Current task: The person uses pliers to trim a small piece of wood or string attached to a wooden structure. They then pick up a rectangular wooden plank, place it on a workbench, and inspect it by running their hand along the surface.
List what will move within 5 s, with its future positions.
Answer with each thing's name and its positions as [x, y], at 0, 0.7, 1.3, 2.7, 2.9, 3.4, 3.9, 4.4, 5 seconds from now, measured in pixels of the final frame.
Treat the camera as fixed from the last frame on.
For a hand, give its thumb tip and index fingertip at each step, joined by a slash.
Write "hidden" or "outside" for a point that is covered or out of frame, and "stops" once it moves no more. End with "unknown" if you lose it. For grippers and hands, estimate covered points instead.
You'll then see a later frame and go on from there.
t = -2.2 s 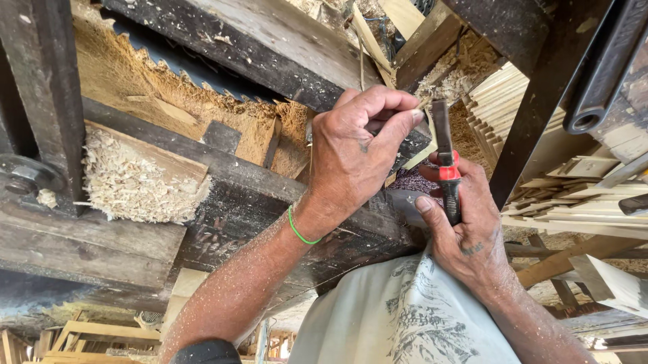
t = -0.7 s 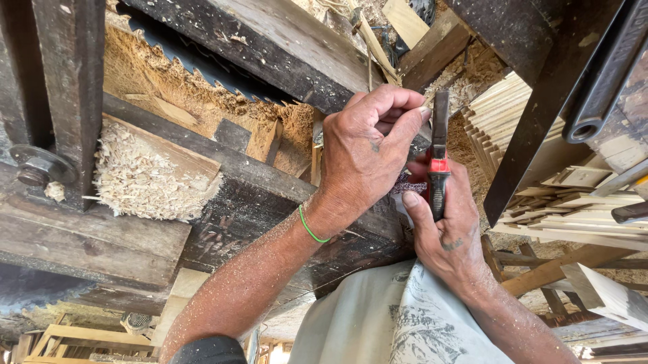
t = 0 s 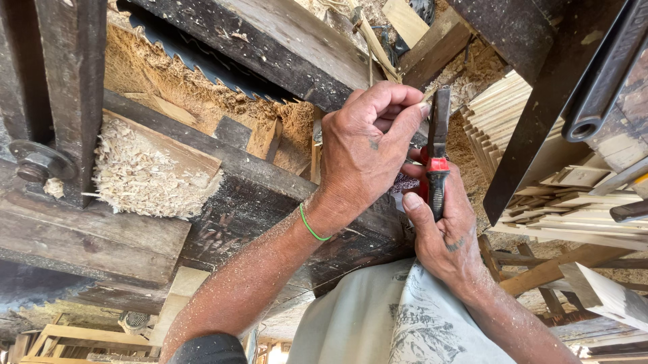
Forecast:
red and black pliers: [437, 155] [442, 182] [547, 273] [462, 215] [467, 243] [478, 202] [481, 197] [462, 211] [466, 227]
thin pale string: [428, 95] [427, 107] [377, 96] [406, 161] [406, 164] [411, 160] [411, 156] [408, 159] [412, 155]
left hand: [424, 107]/[418, 98] [418, 112]/[413, 102] [399, 131]/[415, 139] [392, 147]/[410, 136] [386, 150]/[407, 140] [389, 151]/[407, 138] [387, 154]/[404, 141] [383, 148]/[404, 138] [385, 150]/[408, 135]
right hand: [408, 194]/[417, 156] [485, 206]/[460, 240] [526, 300]/[526, 281] [459, 254]/[461, 261] [494, 285]/[469, 289] [475, 237]/[491, 207] [486, 230]/[496, 191] [464, 255]/[457, 244] [455, 266]/[465, 234]

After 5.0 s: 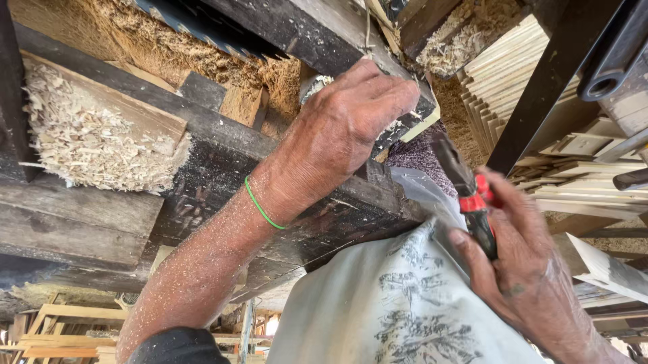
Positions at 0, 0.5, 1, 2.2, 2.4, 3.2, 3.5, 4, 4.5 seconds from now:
red and black pliers: [471, 197] [483, 172] [460, 176] [475, 169] [470, 166] [443, 185] [446, 156] [437, 160] [437, 166]
thin pale string: [414, 114] [414, 115] [411, 120] [416, 114] [413, 114] [377, 69] [377, 62] [372, 74] [371, 129]
left hand: [383, 110]/[409, 90] [383, 112]/[410, 90] [391, 105]/[410, 91] [381, 107]/[408, 93] [378, 107]/[404, 94] [363, 108]/[359, 112] [354, 116]/[369, 104] [358, 105]/[369, 94] [351, 110]/[358, 100]
right hand: [458, 240]/[468, 206] [474, 209]/[499, 171] [460, 220]/[482, 190] [460, 210]/[486, 173] [463, 201]/[485, 172] [435, 220]/[452, 207] [436, 198]/[440, 183] [439, 204]/[441, 199] [439, 194]/[445, 207]

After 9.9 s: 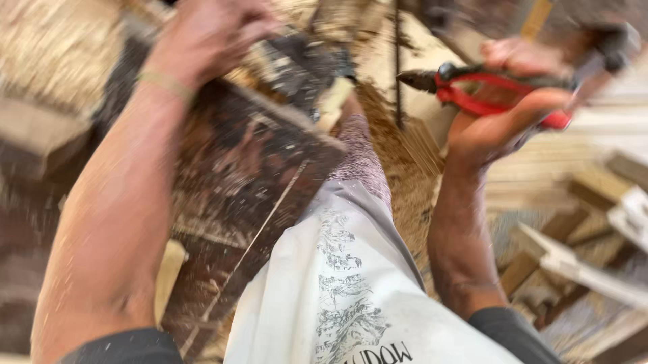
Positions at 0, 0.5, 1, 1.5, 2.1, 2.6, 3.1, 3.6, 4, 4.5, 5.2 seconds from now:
red and black pliers: [476, 91] hidden hidden hidden hidden hidden hidden hidden [574, 94] stops
left hand: [283, 29]/[282, 26] [302, 47]/[292, 52] [301, 40]/[294, 50] [288, 42]/[291, 57] [297, 43]/[293, 55] [296, 48]/[292, 58] [295, 44]/[292, 55] [296, 44]/[290, 55] [297, 19]/[295, 29] [299, 27]/[293, 36] [355, 240]/[349, 230]

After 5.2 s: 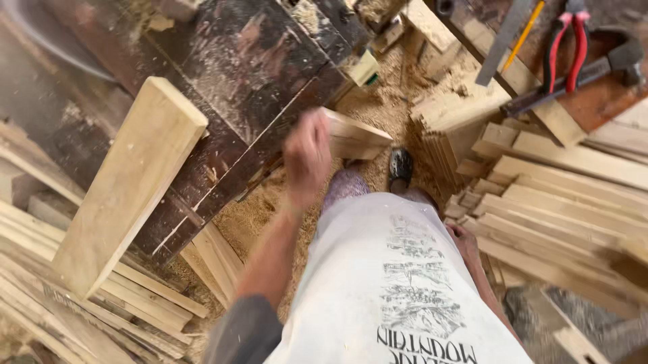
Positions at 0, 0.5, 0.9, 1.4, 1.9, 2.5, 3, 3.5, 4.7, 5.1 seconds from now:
wide rectangular wooden plank: [130, 185] [130, 185] [130, 185] [148, 199] [126, 191] [119, 175] [122, 174] [126, 170] [123, 173] [176, 146]
left hand: [324, 135]/[325, 134] [309, 274]/[315, 273] [205, 293]/[218, 293] [103, 260]/[120, 250] [73, 250]/[89, 235] [70, 230]/[87, 220] [76, 228]/[88, 220] [69, 227]/[78, 218] [80, 226]/[86, 227] [108, 214]/[114, 217]
right hand: [448, 230]/[450, 229] [438, 211]/[441, 208] [375, 203]/[381, 201] [160, 244]/[135, 217] [140, 207]/[104, 181] [127, 192]/[89, 165] [117, 201]/[79, 165] [121, 188]/[77, 162] unknown

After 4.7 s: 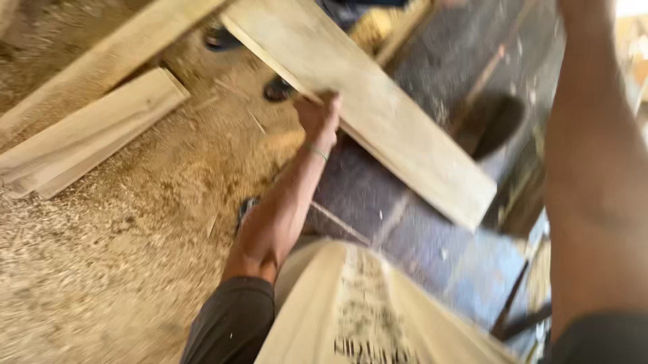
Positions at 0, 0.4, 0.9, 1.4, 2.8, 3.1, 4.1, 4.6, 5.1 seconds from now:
wide rectangular wooden plank: [356, 101] [398, 174] [363, 98] [342, 73] [374, 105] [375, 102] [355, 81] [375, 141] [389, 111]
left hand: [336, 88]/[326, 86] [338, 113]/[328, 114] [332, 91]/[314, 94] [344, 98]/[319, 90] [233, 276]/[231, 281] [240, 290]/[239, 295] [221, 281]/[224, 286] [302, 171]/[285, 153] [349, 97]/[332, 86]

